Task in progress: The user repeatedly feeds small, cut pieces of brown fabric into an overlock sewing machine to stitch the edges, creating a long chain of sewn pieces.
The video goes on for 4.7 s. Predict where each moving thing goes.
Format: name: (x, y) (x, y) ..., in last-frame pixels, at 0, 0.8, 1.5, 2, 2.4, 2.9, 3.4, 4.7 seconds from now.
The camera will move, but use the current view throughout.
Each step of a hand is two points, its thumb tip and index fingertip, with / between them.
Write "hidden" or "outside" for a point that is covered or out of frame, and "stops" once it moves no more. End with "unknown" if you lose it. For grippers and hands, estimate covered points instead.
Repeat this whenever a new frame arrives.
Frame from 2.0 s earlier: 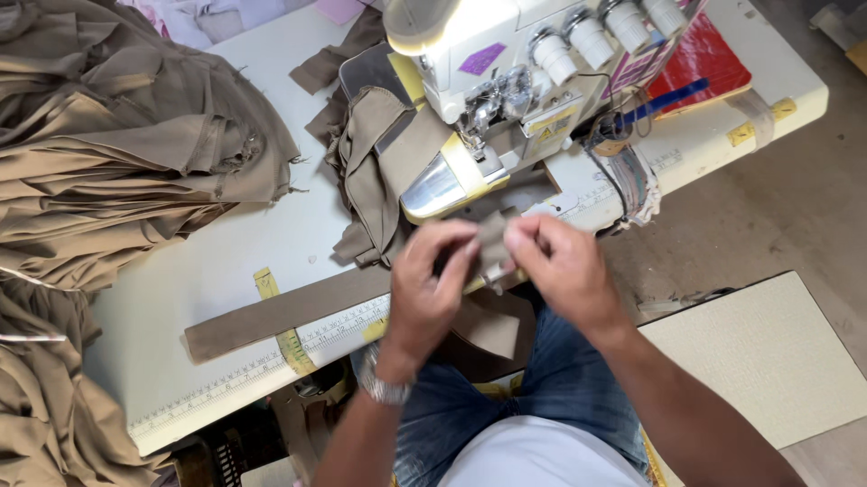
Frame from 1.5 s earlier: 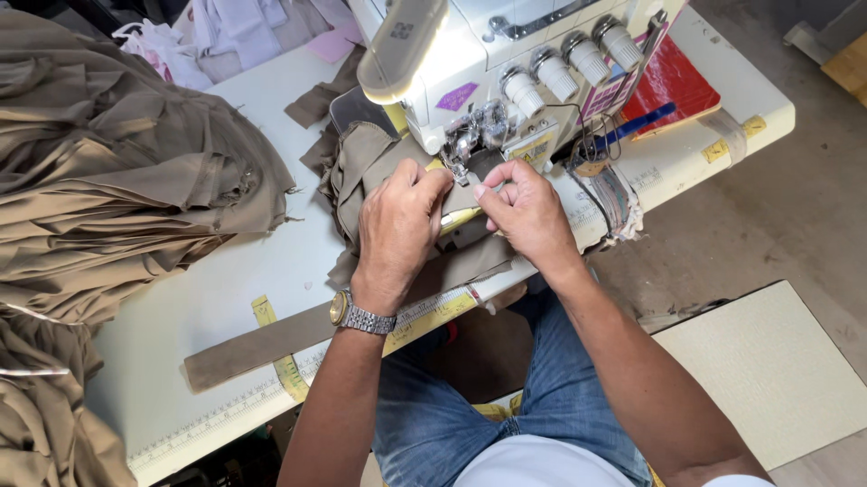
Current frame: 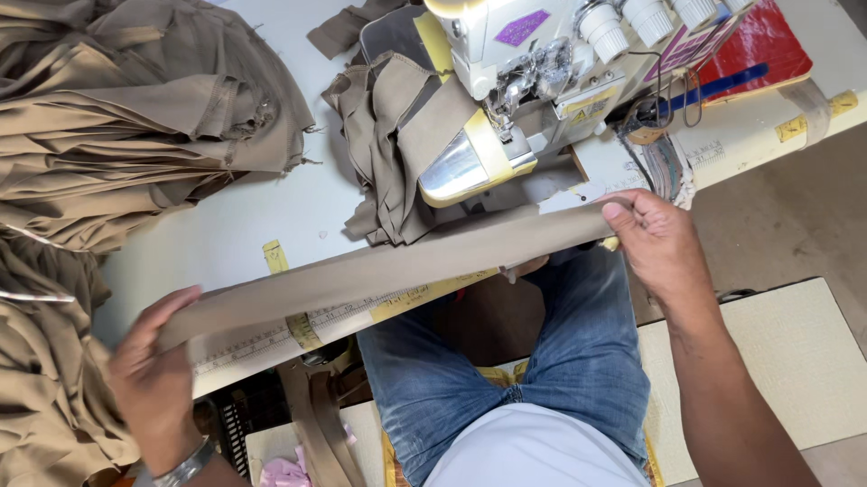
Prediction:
brown fabric strip: (386, 268) (506, 299) (488, 298) (508, 169) (493, 163) (436, 126) stops
brown fabric strip: hidden (365, 266) (365, 266) (365, 266) (365, 266) (363, 273) (368, 270) (327, 285)
left hand: (194, 333)/(185, 305) (512, 294)/(510, 295) (497, 294)/(488, 275) (503, 157)/(502, 160) (482, 134)/(480, 140) (529, 244)/(526, 230) (523, 240)/(528, 238) (75, 359)/(47, 357)
right hand: (607, 215)/(598, 214) (517, 287)/(504, 291) (505, 300)/(488, 301) (528, 169)/(531, 156) (517, 154)/(524, 151) (580, 218)/(574, 212) (538, 242)/(533, 235) (581, 227)/(578, 242)

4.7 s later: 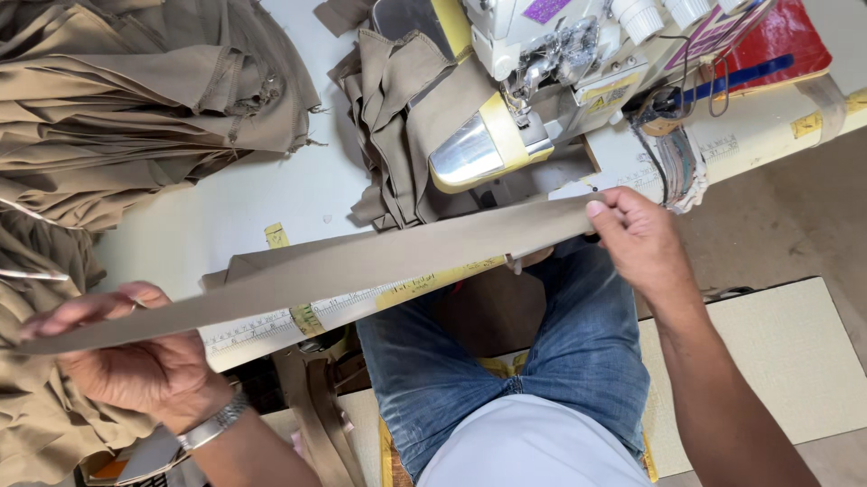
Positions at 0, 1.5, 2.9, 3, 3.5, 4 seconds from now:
brown fabric strip: (332, 268) (526, 218) (453, 106) stops
brown fabric strip: (264, 261) (264, 261) (371, 252) (371, 251) (434, 228) (381, 282)
left hand: (69, 337)/(40, 334) (521, 198)/(529, 193) (533, 230)/(531, 226) (531, 229)/(534, 227) (341, 272)/(348, 220) (174, 336)/(164, 329)
right hand: (592, 216)/(588, 231) (546, 195)/(537, 196) (592, 219)/(586, 217) (593, 218)/(585, 219) (554, 214)/(548, 224) (601, 231)/(603, 231)

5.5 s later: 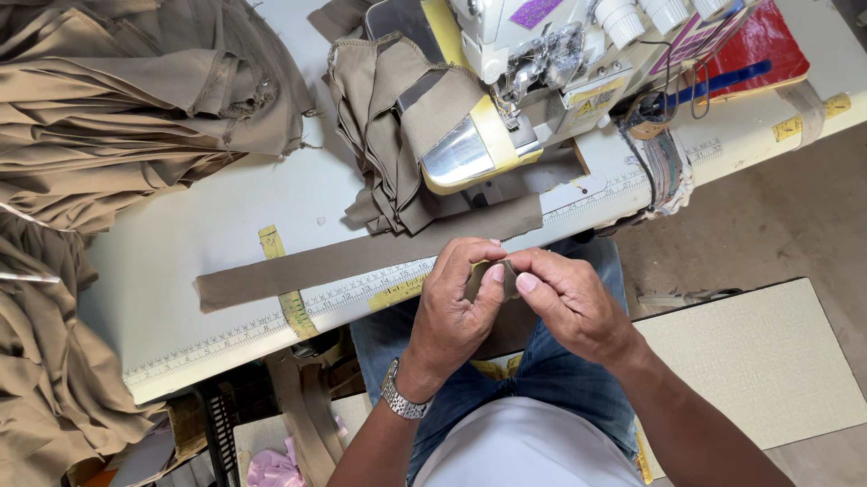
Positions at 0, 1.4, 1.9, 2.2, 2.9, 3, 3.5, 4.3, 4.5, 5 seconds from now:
brown fabric strip: (493, 287) (449, 103) (442, 114) stops
brown fabric strip: (368, 254) (368, 254) (363, 258) (366, 257) (356, 259) (356, 263) (351, 262) (370, 299) (491, 302) (502, 299)
left hand: (501, 274)/(502, 259) (415, 85)/(405, 59) (533, 245)/(529, 230) (523, 241)/(521, 239) (492, 247)/(493, 249) (497, 248)/(496, 250) (453, 271)/(433, 252) (254, 371)/(208, 320) (497, 299)/(505, 299) (505, 284)/(502, 291)
right hand: (520, 278)/(493, 280) (531, 214)/(544, 198) (542, 234)/(529, 216) (540, 240)/(528, 219) (531, 231)/(526, 222) (514, 240)/(510, 237) (443, 269)/(444, 266) (552, 245)/(545, 247) (509, 283)/(498, 281) (512, 288)/(497, 289)

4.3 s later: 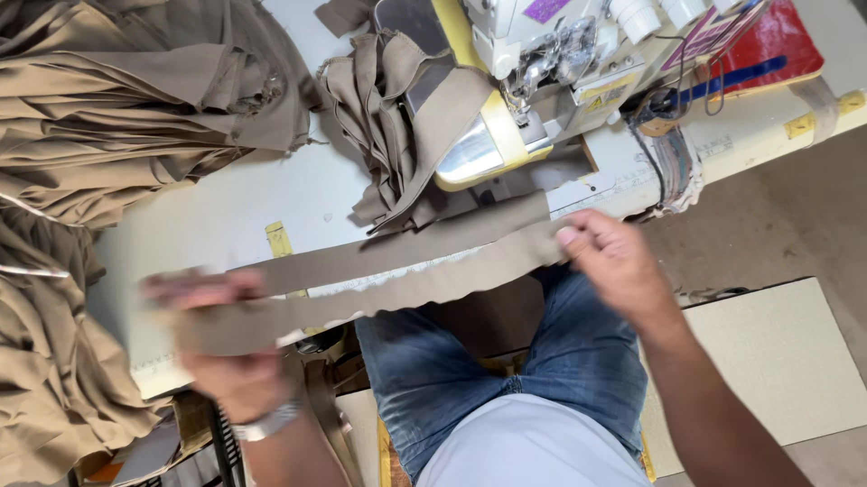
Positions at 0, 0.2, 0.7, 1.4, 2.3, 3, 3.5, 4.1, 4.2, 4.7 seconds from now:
brown fabric strip: (379, 294) (501, 297) (514, 291) (545, 203) (532, 147) (525, 137) (450, 108) stops
brown fabric strip: (386, 252) (386, 252) (386, 252) (386, 252) (386, 252) (386, 252) (354, 263) (427, 289) (378, 321) (525, 296)
left hand: (265, 363)/(220, 313) (508, 294)/(516, 294) (516, 279)/(513, 287) (526, 198)/(536, 186) (505, 144)/(520, 145) (487, 130)/(504, 125) (450, 162)/(427, 124) (200, 360)/(204, 318) (205, 363)/(173, 337) (528, 298)/(532, 297)
right hand: (562, 242)/(555, 243) (519, 279)/(508, 276) (523, 284)/(507, 284) (555, 183)/(545, 181) (543, 156)/(538, 142) (536, 141)/(539, 128) (542, 208)/(551, 205) (664, 226)/(659, 222) (621, 247)/(611, 240) (535, 292)/(525, 291)

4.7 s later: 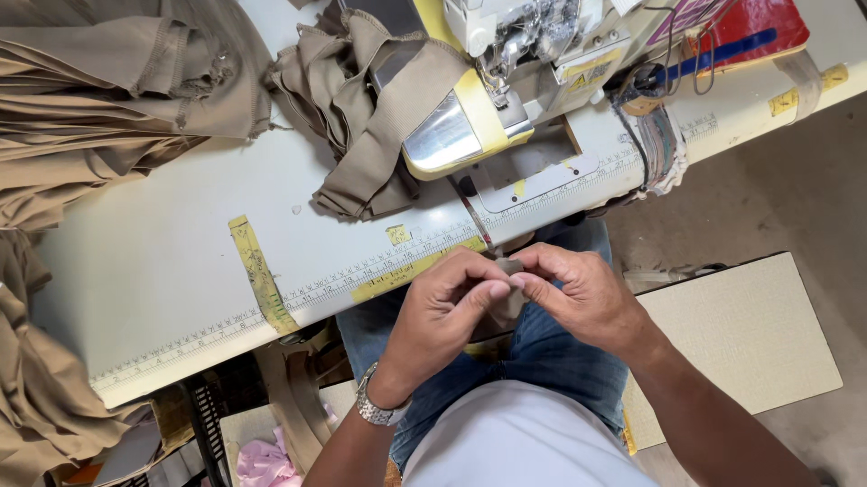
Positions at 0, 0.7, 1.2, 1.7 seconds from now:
brown fabric strip: (504, 295) (497, 292) (540, 147) (436, 137)
left hand: (509, 294)/(512, 292) (503, 282)/(487, 279) (498, 146)/(499, 148) (461, 105)/(455, 108)
right hand: (515, 284)/(506, 283) (507, 288)/(494, 296) (524, 146)/(518, 133) (508, 117)/(515, 113)

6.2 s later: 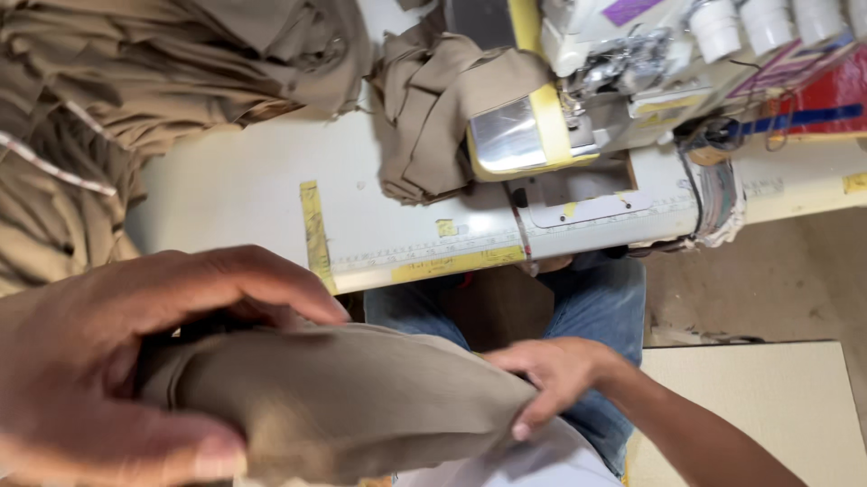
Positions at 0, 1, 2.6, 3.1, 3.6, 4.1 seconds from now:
bundle of brown fabric strips: (345, 403) (451, 215) (402, 140) (428, 150) (373, 242) (434, 204)
right hand: (526, 436)/(470, 389) (560, 239)/(568, 216) (412, 282)/(389, 272) (446, 302)/(434, 295) (571, 288)/(549, 244) (572, 187)/(594, 185)

